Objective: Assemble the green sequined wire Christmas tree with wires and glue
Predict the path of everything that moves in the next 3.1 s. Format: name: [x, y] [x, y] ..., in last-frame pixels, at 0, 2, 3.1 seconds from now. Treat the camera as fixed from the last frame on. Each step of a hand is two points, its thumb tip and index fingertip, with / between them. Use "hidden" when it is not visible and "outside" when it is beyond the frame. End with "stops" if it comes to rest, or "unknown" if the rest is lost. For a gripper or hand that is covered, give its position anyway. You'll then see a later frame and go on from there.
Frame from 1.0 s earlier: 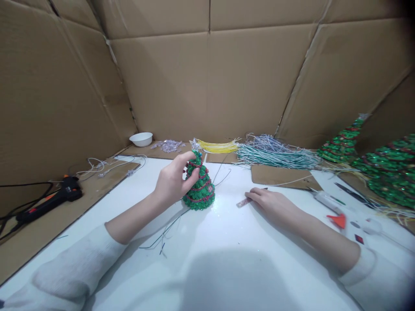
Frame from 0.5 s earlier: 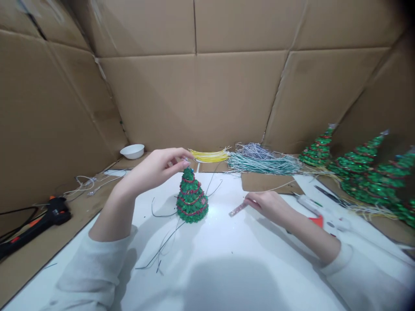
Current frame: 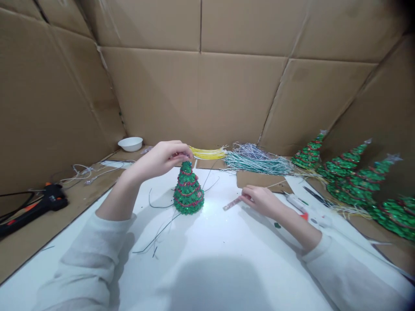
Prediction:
green sequined Christmas tree: [188, 190] [150, 160] hidden
left hand: [187, 157]/[190, 160] [155, 139]/[170, 148] unknown
right hand: [241, 196]/[246, 201] [166, 165]/[167, 170] [212, 207]/[212, 208]

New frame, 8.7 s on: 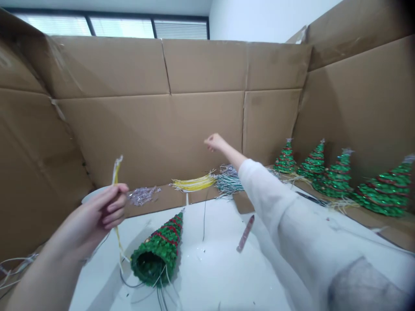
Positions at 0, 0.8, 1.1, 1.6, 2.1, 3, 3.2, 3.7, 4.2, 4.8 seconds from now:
bunch of yellow and white wires: [117, 212] [84, 205] [84, 206] [76, 209] [71, 208] [68, 208] [67, 208] [62, 208] [62, 209] [58, 210]
small bunch of yellow and white wires: hidden hidden hidden [190, 171] [188, 173] [189, 184] [189, 184] [191, 177] [188, 166] [176, 160]
left hand: [123, 190]/[126, 193] [91, 191]/[92, 192] [90, 190]/[90, 191] [85, 189]/[86, 192] [80, 190]/[81, 193] [74, 189]/[75, 194] [75, 188]/[75, 194] [71, 188]/[72, 194] [69, 189]/[68, 194] [66, 190]/[67, 194]
right hand: [203, 142]/[205, 144] [201, 187]/[201, 183] [201, 185]/[201, 181] [200, 177]/[200, 173] [196, 173]/[197, 169] [200, 185]/[201, 181] [200, 184]/[200, 180] [201, 180]/[202, 176] [199, 172]/[199, 168] [180, 169]/[187, 159]

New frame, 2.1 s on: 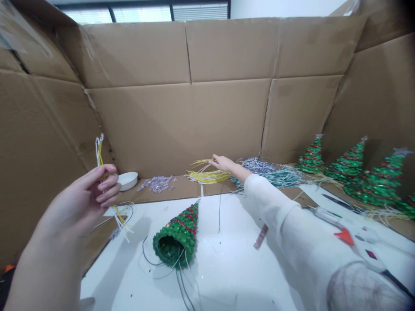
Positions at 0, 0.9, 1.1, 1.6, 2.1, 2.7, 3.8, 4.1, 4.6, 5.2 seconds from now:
bunch of yellow and white wires: [106, 187] [102, 187] [102, 187] [98, 187] [98, 187] [95, 189] [89, 189] [86, 189] [89, 189] [120, 183]
small bunch of yellow and white wires: [204, 165] [204, 176] [203, 176] [206, 169] [203, 158] [193, 151] [206, 174] [207, 174] [212, 151] [139, 198]
left hand: [112, 172]/[113, 175] [107, 171]/[108, 175] [108, 170]/[108, 175] [105, 170]/[106, 175] [103, 171]/[103, 175] [101, 171]/[102, 175] [95, 171]/[94, 174] [96, 171]/[95, 175] [97, 171]/[99, 173] [133, 175]/[145, 182]
right hand: [212, 165]/[213, 162] [215, 178]/[216, 174] [214, 177]/[215, 173] [216, 173]/[217, 169] [214, 165]/[215, 161] [198, 160]/[204, 150] [218, 175]/[219, 171] [223, 177]/[224, 174] [218, 154]/[223, 157] [145, 197]/[142, 194]

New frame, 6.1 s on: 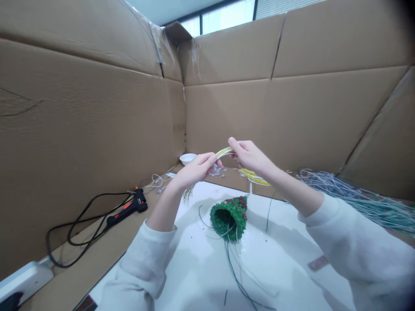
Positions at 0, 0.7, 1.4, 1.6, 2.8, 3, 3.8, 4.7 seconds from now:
bunch of yellow and white wires: [204, 164] [228, 168] [231, 172] [232, 175] [227, 175] [226, 175] [239, 168] [231, 176]
left hand: [219, 156]/[222, 168] [232, 166]/[228, 176] [233, 170]/[228, 179] [235, 173]/[229, 182] [233, 170]/[231, 180] [235, 172]/[233, 182] [233, 167]/[233, 174] [233, 169]/[231, 177]
right hand: [228, 140]/[235, 157] [234, 164]/[238, 164] [231, 168]/[239, 167] [231, 170]/[240, 169] [239, 167]/[238, 172] [237, 163]/[236, 170] [239, 165]/[243, 161] [240, 167]/[236, 167]

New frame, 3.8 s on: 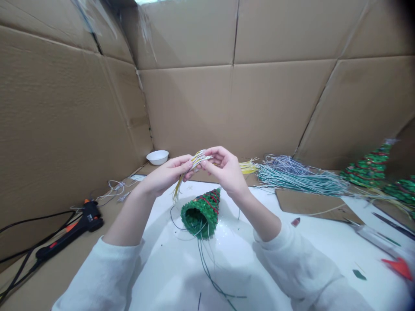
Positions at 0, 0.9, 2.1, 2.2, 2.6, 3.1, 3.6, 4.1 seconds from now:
bunch of yellow and white wires: [185, 169] [180, 179] [172, 178] [171, 178] [171, 178] [167, 184] [186, 196] [186, 196]
left hand: [196, 164]/[197, 171] [197, 165]/[197, 174] [192, 163]/[188, 171] [190, 162]/[189, 169] [190, 164]/[189, 170] [183, 168]/[181, 174] [175, 156]/[177, 158] [200, 164]/[198, 173]
right hand: [201, 161]/[206, 155] [204, 162]/[201, 163] [199, 171]/[201, 167] [198, 171]/[201, 168] [199, 172]/[200, 174] [221, 154]/[220, 157] [221, 151]/[222, 154] [201, 163]/[198, 161]

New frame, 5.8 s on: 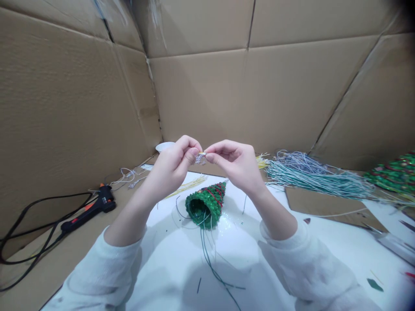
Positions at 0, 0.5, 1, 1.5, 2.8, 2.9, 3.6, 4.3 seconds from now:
left hand: [197, 151]/[200, 156] [197, 150]/[199, 155] [200, 153]/[201, 151] [202, 156]/[201, 153] [202, 156]/[202, 154] [201, 156]/[202, 154] [201, 156]/[202, 155] [202, 159]/[206, 162]
right hand: [206, 155]/[205, 156] [206, 155]/[206, 156] [209, 152]/[208, 154] [209, 154]/[210, 157] [209, 153]/[208, 157] [209, 154]/[208, 158] [210, 155]/[204, 158] [206, 161]/[207, 166]

